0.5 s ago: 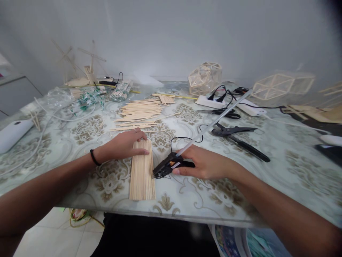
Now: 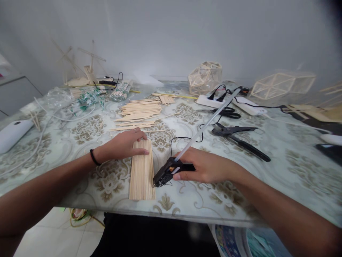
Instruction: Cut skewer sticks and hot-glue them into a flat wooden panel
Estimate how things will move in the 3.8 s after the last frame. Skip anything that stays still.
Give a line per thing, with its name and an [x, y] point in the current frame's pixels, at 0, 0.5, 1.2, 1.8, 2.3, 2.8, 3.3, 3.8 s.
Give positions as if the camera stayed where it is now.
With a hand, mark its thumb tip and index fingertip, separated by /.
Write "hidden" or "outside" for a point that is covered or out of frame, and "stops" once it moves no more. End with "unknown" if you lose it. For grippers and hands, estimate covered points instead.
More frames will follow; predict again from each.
black hot glue gun: [167, 171] [166, 157] [168, 149] [167, 145] [166, 142] [166, 138] [166, 137] [169, 135]
right hand: [171, 178]/[175, 176] [168, 165]/[175, 165] [169, 156]/[171, 158] [168, 151]/[175, 155] [168, 148]/[174, 153] [166, 144]/[169, 148] [165, 143]/[166, 145] [168, 141]/[174, 150]

